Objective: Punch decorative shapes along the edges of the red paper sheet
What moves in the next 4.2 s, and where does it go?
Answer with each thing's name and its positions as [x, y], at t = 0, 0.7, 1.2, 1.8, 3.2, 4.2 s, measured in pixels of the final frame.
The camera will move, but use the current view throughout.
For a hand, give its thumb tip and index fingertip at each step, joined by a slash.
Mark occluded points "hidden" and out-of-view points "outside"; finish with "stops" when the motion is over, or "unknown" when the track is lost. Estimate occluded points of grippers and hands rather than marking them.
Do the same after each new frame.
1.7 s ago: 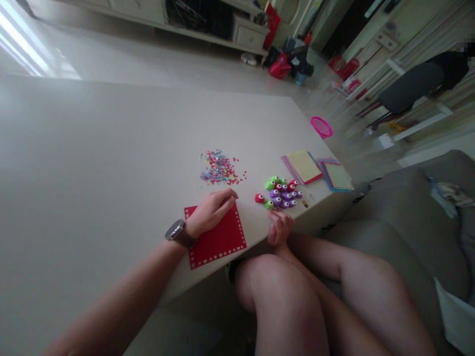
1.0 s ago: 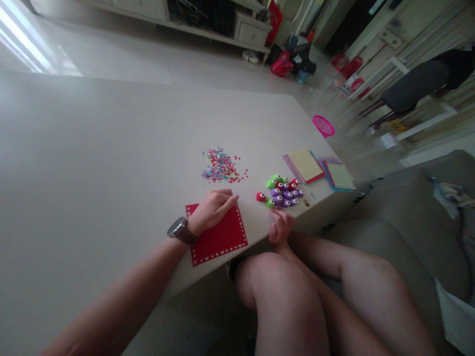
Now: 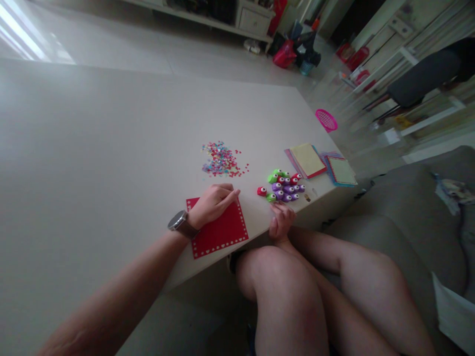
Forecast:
left hand: [240, 191]/[228, 209] [240, 191]/[230, 209] [241, 191]/[230, 209] [241, 191]/[227, 209] [232, 200]/[231, 197] [235, 201]/[231, 198]
right hand: [273, 218]/[269, 205] [273, 218]/[269, 206] [273, 219]/[270, 206] [273, 218]/[270, 206] [272, 217]/[267, 206] [283, 193]/[283, 188]

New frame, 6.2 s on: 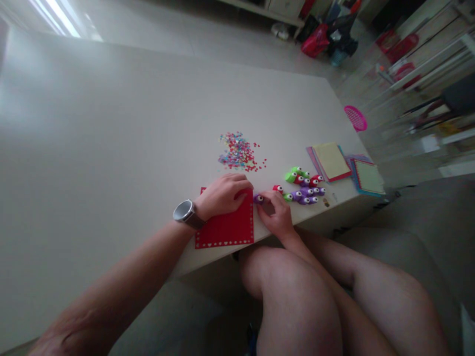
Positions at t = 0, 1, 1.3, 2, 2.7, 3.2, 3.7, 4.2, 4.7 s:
left hand: [244, 194]/[251, 195] [245, 194]/[251, 195] [245, 193]/[251, 195] [245, 193]/[250, 195] [245, 193]/[251, 195] [244, 195]/[251, 196] [250, 193]/[250, 196] stops
right hand: [260, 203]/[257, 197] [259, 203]/[256, 198] [259, 205]/[255, 199] [259, 206]/[255, 201] [258, 203]/[257, 194] [251, 200]/[252, 198] [247, 201]/[252, 199] [249, 202]/[252, 200] [263, 198]/[263, 195]

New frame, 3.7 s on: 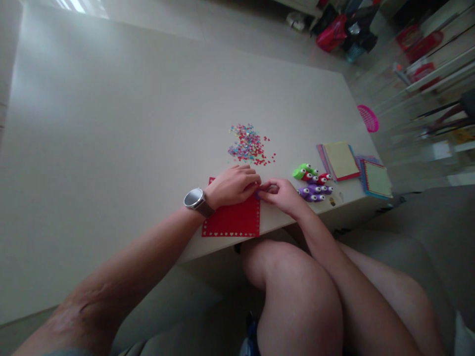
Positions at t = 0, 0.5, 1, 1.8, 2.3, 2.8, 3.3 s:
purple craft punch: [259, 194] [261, 192] [271, 190] [274, 187] stops
left hand: [259, 186]/[258, 190] [263, 187]/[257, 191] [260, 186]/[259, 188] [251, 190]/[251, 187] [251, 187]/[251, 186] [252, 186]/[252, 186] [251, 180]/[247, 184]
right hand: [255, 194]/[259, 193] [257, 195]/[259, 193] [270, 192]/[270, 190] [265, 202]/[257, 196] [266, 198]/[263, 194] [265, 198]/[262, 187] [265, 199]/[262, 189]

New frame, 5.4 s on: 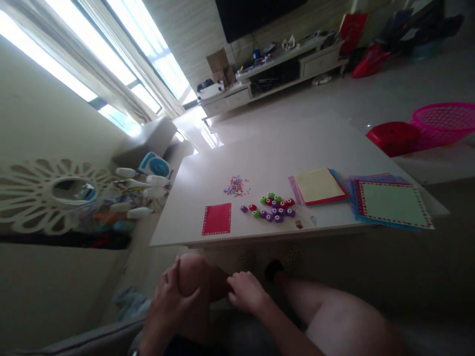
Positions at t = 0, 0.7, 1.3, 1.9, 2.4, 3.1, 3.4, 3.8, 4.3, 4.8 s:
red paper sheet: [217, 219] [217, 219] [217, 219] [217, 219] [219, 224] [228, 234] [231, 240] stops
green craft punch: [257, 214] [257, 214] [257, 214] [257, 214] [257, 214] [254, 217] [253, 218] [250, 221] [247, 221] [247, 222]
left hand: [198, 285]/[177, 261] [160, 306]/[136, 293] [188, 324]/[195, 306] [217, 236]/[224, 227] [222, 245]/[230, 234] [224, 229]/[229, 227] [227, 233]/[229, 222] [227, 235]/[228, 228] stops
right hand: [231, 299]/[227, 294] [246, 302]/[244, 299] [233, 341]/[228, 331] [257, 199]/[256, 199] [253, 213]/[252, 213] [255, 220]/[250, 219] [254, 221]/[249, 219] [251, 223]/[246, 222] [246, 225]/[244, 223] [246, 225]/[245, 224]

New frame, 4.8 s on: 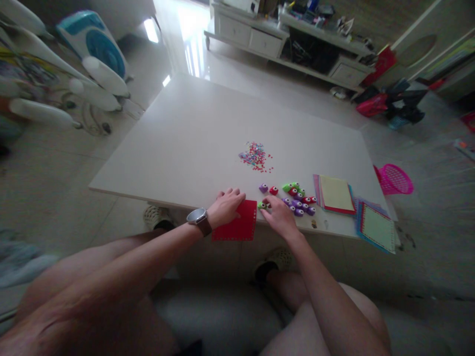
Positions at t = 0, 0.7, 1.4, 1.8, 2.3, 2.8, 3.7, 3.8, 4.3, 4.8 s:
green craft punch: [261, 205] [261, 205] [260, 206] [258, 208] [259, 207] [256, 207] [257, 208] [256, 207] [263, 203] [273, 201]
left hand: [237, 213]/[242, 205] [237, 213]/[241, 206] [238, 213]/[242, 207] [240, 213]/[244, 206] [238, 214]/[244, 208] [240, 215]/[245, 207] [241, 222]/[256, 205] [241, 222]/[253, 206] [241, 221]/[249, 208] [237, 215]/[245, 211]
right hand: [262, 208]/[262, 207] [263, 208]/[264, 207] [262, 210]/[263, 208] [260, 210]/[257, 207] [260, 206]/[260, 206] [257, 207]/[257, 206] [256, 207]/[258, 206] [255, 207]/[257, 206] [261, 206]/[260, 200] [266, 201]/[263, 187]

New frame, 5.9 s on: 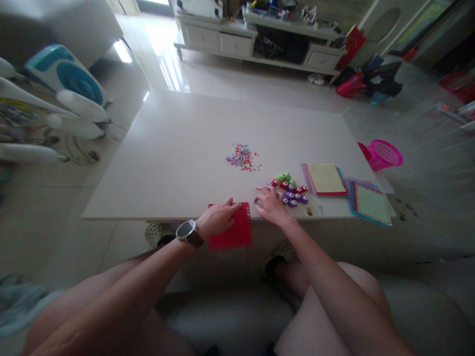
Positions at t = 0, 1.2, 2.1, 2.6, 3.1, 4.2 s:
purple craft punch: hidden [273, 197] [266, 201] [263, 203] [260, 204] [256, 203]
right hand: [258, 205]/[253, 200] [273, 199]/[268, 195] [271, 197]/[269, 194] [267, 202]/[262, 200] [261, 206]/[264, 206] [257, 207]/[256, 207]

